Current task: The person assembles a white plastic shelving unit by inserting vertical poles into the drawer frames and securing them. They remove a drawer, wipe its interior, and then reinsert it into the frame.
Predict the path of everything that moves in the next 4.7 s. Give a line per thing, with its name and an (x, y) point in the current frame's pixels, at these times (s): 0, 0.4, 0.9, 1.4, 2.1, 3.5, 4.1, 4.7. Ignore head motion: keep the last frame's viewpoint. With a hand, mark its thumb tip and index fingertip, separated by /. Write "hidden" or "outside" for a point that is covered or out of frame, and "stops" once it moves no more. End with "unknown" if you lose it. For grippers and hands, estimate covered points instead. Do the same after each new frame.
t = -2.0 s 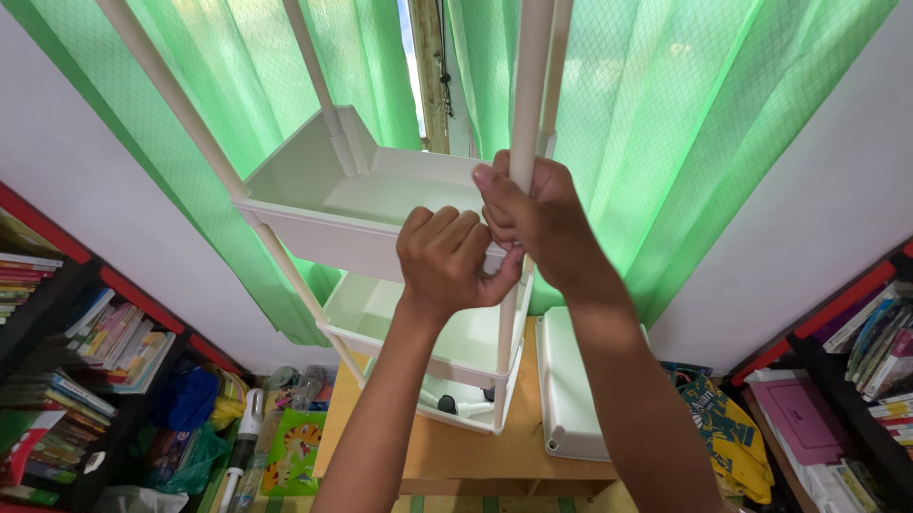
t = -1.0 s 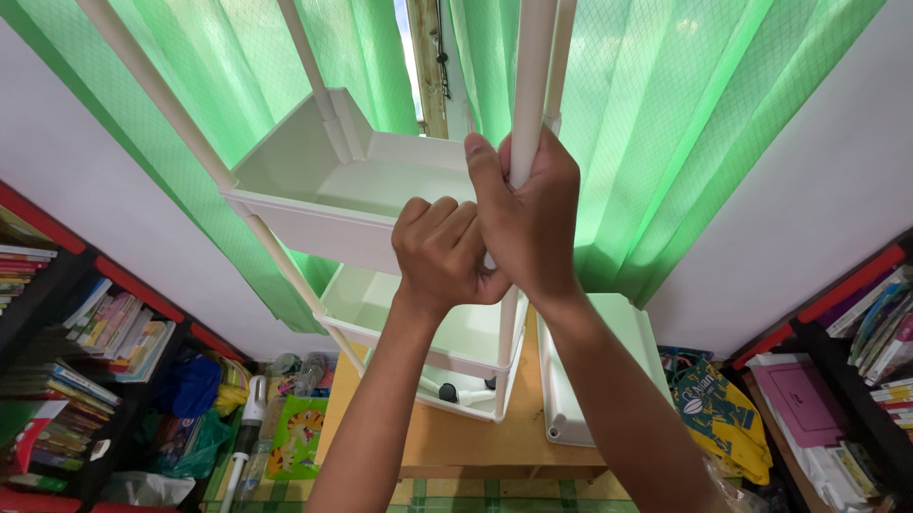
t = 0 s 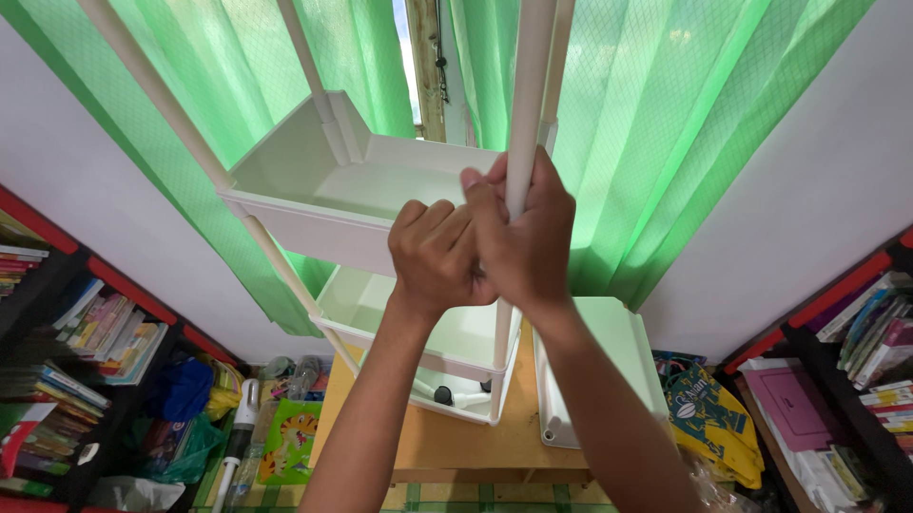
left hand: (509, 237)/(471, 247) (514, 237)/(474, 250) (514, 238)/(477, 247) (514, 237)/(465, 258) (511, 236)/(472, 246) (491, 235)/(479, 235) (513, 229)/(479, 227) (517, 230)/(467, 249)
right hand: (472, 170)/(492, 187) (462, 180)/(509, 195) (462, 186)/(517, 203) (475, 144)/(511, 170) (472, 177)/(509, 191) (467, 181)/(494, 183) (469, 187)/(493, 187) (472, 172)/(517, 167)

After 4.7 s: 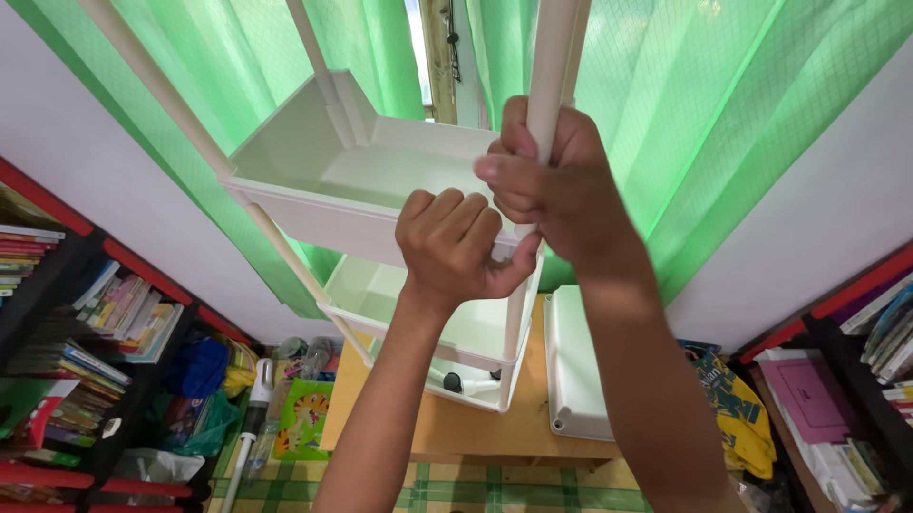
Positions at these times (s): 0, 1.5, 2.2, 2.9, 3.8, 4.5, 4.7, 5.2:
white plastic pole: (544, 107) (553, 104) (566, 92) (577, 92) (564, 98) (569, 94) (569, 92) (587, 78)
left hand: (531, 223)/(479, 242) (532, 230)/(479, 248) (537, 230)/(482, 255) (540, 238)/(486, 252) (543, 245)/(485, 254) (542, 247)/(493, 249) (547, 242)/(494, 245) (548, 246)/(501, 243)
right hand: (485, 162)/(533, 156) (493, 147)/(521, 148) (535, 38)/(560, 118) (539, 85)/(557, 158) (527, 95)/(565, 151) (514, 123)/(547, 170) (523, 121)/(541, 167) (514, 136)/(548, 176)

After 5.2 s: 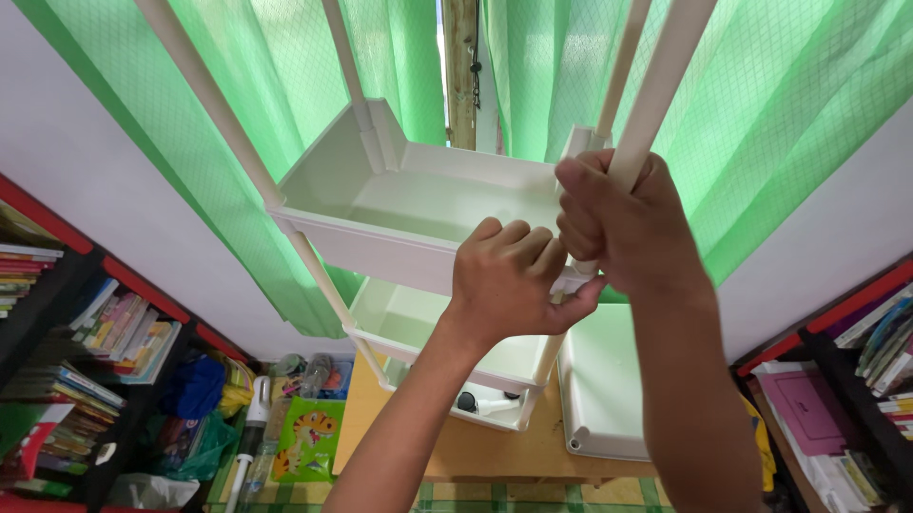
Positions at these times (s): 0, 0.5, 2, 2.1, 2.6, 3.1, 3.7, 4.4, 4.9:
white plastic pole: (648, 117) (652, 112) (624, 135) (621, 131) (636, 132) (641, 135) (647, 134) (639, 131) (650, 132)
left hand: (596, 278)/(547, 275) (600, 282)/(544, 272) (583, 267)/(537, 271) (592, 269)/(540, 268) (592, 270)/(541, 272) (609, 275)/(541, 275) (607, 273)/(545, 277) (608, 268)/(545, 275) (585, 279)/(568, 225)
right hand: (571, 171)/(603, 210) (569, 146)/(596, 203) (582, 133)/(580, 200) (580, 133)/(584, 203) (597, 128)/(589, 194) (623, 112)/(610, 164) (621, 117)/(630, 167) (693, 46)/(629, 140) (575, 159)/(580, 212)

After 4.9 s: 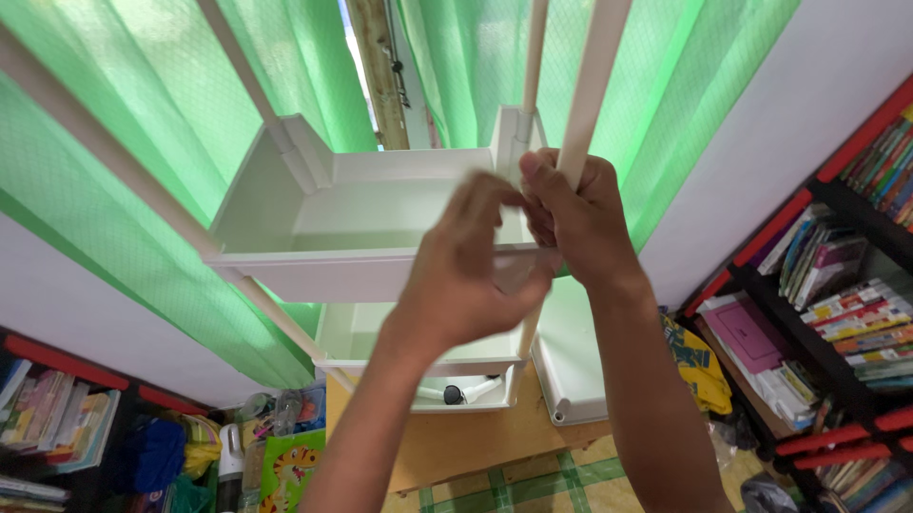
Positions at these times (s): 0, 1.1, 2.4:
white plastic pole: (585, 114) (555, 67) (549, 102)
white plastic shelving unit: (404, 282) (401, 263) (380, 266)
left hand: (551, 258)/(528, 210) (628, 41)/(545, 78) (622, 66)/(554, 108)
right hand: (522, 148)/(534, 197) (505, 201)/(518, 192) (490, 216)/(523, 190)

